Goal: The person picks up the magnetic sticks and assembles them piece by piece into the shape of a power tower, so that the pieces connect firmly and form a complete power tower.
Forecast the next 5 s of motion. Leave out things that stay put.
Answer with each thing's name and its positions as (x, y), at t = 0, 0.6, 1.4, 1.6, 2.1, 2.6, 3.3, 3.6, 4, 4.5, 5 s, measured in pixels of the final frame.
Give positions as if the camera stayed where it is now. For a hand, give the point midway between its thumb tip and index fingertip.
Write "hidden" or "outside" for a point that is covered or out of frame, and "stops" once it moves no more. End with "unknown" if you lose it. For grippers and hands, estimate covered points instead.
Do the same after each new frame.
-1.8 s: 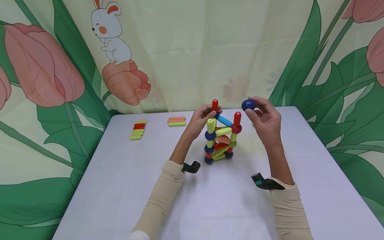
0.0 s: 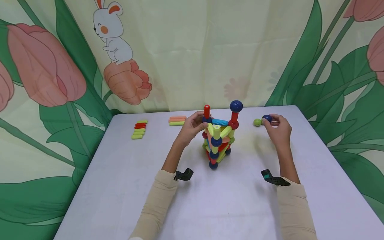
magnetic stick tower: (218, 139) (218, 139) (218, 139) (217, 139) (219, 137) (228, 136) (231, 138) (230, 137) (229, 135) stops
dark blue magnetic ball: (236, 106) (235, 101) (235, 102) (235, 101) (233, 99) (227, 97) stops
dark blue magnetic ball: (267, 119) (236, 120) (229, 122) (229, 122) (234, 120) (252, 110) (253, 108) (254, 108) (252, 108) (252, 108) (251, 105)
green magnetic ball: (257, 123) (257, 123) (257, 123) (257, 123) (257, 123) (257, 123) (257, 123) (256, 122) (253, 126) (271, 110) (252, 113)
left hand: (211, 119) (210, 121) (216, 123) (215, 124) (214, 127) (218, 139) (226, 147) (226, 147) (224, 143) stops
right hand: (270, 117) (239, 119) (225, 130) (224, 133) (230, 132) (250, 126) (264, 119) (260, 122) (257, 126) (275, 107) (255, 111)

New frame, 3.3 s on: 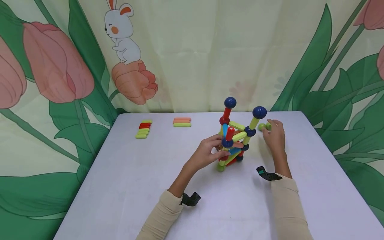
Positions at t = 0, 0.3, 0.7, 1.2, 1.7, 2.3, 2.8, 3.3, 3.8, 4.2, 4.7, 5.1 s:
magnetic stick tower: (235, 141) (235, 141) (234, 139) (233, 139) (233, 139) (231, 138) (231, 138) (232, 137) (225, 135) (224, 137) (222, 141) (222, 141)
dark blue magnetic ball: (230, 103) (230, 102) (231, 100) (231, 100) (231, 100) (231, 101) (231, 100) (231, 99) (230, 98) (233, 100) (238, 106) (238, 106)
dark blue magnetic ball: (259, 113) (259, 113) (258, 112) (258, 113) (256, 109) (258, 113) (258, 113) (257, 112) (247, 116) (246, 120) (240, 129) (240, 129)
green magnetic ball: (262, 127) (261, 127) (258, 130) (278, 115) (260, 117) (230, 118) (227, 120) (225, 118) (214, 113) stops
long green magnetic stick: (182, 125) (182, 125) (182, 125) (182, 125) (182, 125) (182, 125) (182, 125) (182, 125) (182, 125) (184, 125) (185, 125) (192, 121)
left hand: (231, 151) (230, 150) (228, 147) (228, 147) (228, 146) (228, 146) (228, 146) (226, 145) (213, 137) (183, 123) (184, 127) (194, 125)
right hand: (269, 123) (264, 127) (261, 131) (281, 113) (261, 116) (231, 118) (229, 122) (241, 132) (242, 133) (237, 138) (244, 138) (241, 132)

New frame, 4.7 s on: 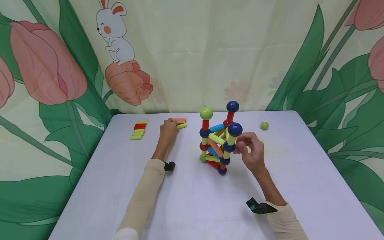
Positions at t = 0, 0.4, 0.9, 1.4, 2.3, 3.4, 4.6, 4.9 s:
dark blue magnetic ball: (233, 107) (233, 107) (233, 107) (229, 105) (228, 103) (211, 108) (208, 112) (208, 112)
dark blue magnetic ball: (235, 129) (235, 129) (236, 130) (238, 127) (241, 124) (239, 106) (235, 105) (233, 103)
green magnetic ball: (206, 113) (206, 113) (206, 114) (206, 116) (207, 119) (235, 127) stops
long green magnetic stick: (181, 126) (188, 122) (213, 113) (215, 115) (218, 119) (218, 126) stops
long pink magnetic stick: (181, 122) (181, 122) (181, 122) (181, 122) (181, 122) hidden (183, 122) (207, 104)
left hand: (179, 128) (190, 126) (211, 118) (212, 122) (220, 103) (212, 107) (186, 125) (207, 112)
right hand: (239, 139) (236, 132) (229, 141) (230, 139) (231, 137) (236, 133) (228, 138) (229, 137)

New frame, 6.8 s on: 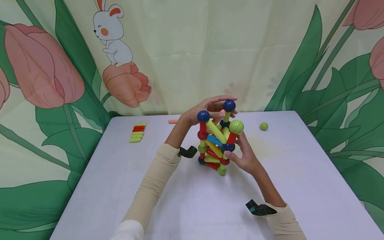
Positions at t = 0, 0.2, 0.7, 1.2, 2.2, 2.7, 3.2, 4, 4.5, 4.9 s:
magnetic stick tower: (217, 142) (216, 142) (220, 138) (219, 139) (217, 136) (218, 136) (219, 136) (218, 136) (221, 136) (222, 136)
dark blue magnetic ball: (203, 117) (203, 116) (210, 121) (218, 125) (234, 122) (236, 122) (238, 120) (237, 120) (241, 118) (242, 117)
dark blue magnetic ball: (229, 105) (228, 105) (215, 100) (210, 103) (206, 109) (207, 111) (206, 114) (206, 115) (209, 118) (210, 118)
green magnetic ball: (236, 127) (237, 126) (239, 110) (236, 106) (227, 100) (225, 99) (223, 99) (225, 99) (222, 99) (222, 100)
long green magnetic stick: (216, 132) (216, 132) (223, 126) (228, 127) (227, 122) (227, 120) stops
long pink magnetic stick: (218, 116) (218, 116) (213, 111) (213, 118) (217, 125) (218, 126) (220, 127) (220, 127) (224, 128) (224, 127)
long pink magnetic stick: (173, 121) (173, 121) (173, 121) (181, 121) (187, 121) (206, 105) (213, 109) (216, 112) stops
left hand: (232, 106) (231, 105) (215, 102) (195, 106) (190, 122) (208, 113) (212, 116) (229, 100) (226, 100) (194, 112)
right hand: (230, 139) (230, 139) (239, 132) (240, 128) (227, 135) (229, 135) (230, 134) (230, 133) (233, 134) (234, 134)

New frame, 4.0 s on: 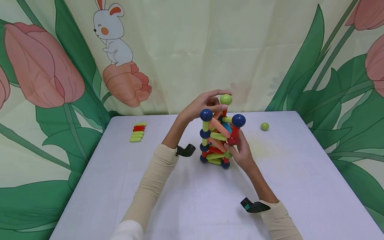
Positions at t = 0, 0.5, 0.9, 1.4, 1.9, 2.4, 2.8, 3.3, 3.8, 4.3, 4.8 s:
dark blue magnetic ball: (238, 121) (242, 118) (243, 118) (243, 120) (243, 120) (243, 120) (243, 119) (243, 120) (242, 120) (243, 120) (247, 117)
dark blue magnetic ball: (206, 115) (210, 118) (210, 118) (210, 118) (210, 118) (210, 118) (210, 118) (209, 119) (209, 118) (209, 118) (214, 120)
long pink magnetic stick: (220, 127) (224, 128) (225, 127) (224, 129) (225, 129) (225, 129) (224, 129) (224, 129) (224, 128) (224, 129) (229, 128)
short green magnetic stick: (135, 140) (135, 140) (135, 140) (137, 139) (137, 141) (161, 133) (193, 110) (213, 107) (219, 111) stops
left hand: (230, 101) (227, 100) (195, 112) (137, 142) (138, 142) (163, 131) (193, 105) (214, 100) (224, 100) (224, 102) (186, 109)

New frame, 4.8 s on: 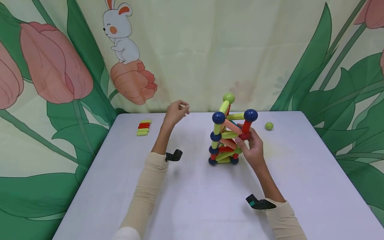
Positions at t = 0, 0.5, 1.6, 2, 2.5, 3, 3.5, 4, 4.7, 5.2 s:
short green magnetic stick: (142, 133) hidden (216, 92) (245, 99) (244, 102) (242, 104) (241, 106) stops
short green magnetic stick: (143, 130) (143, 130) (143, 130) (143, 130) (143, 130) (143, 130) (143, 130) (143, 130) (151, 135) (185, 117)
left hand: (191, 106) (147, 131) (217, 97) (244, 99) (244, 102) (243, 105) (242, 102) (171, 116) (153, 138) (187, 118)

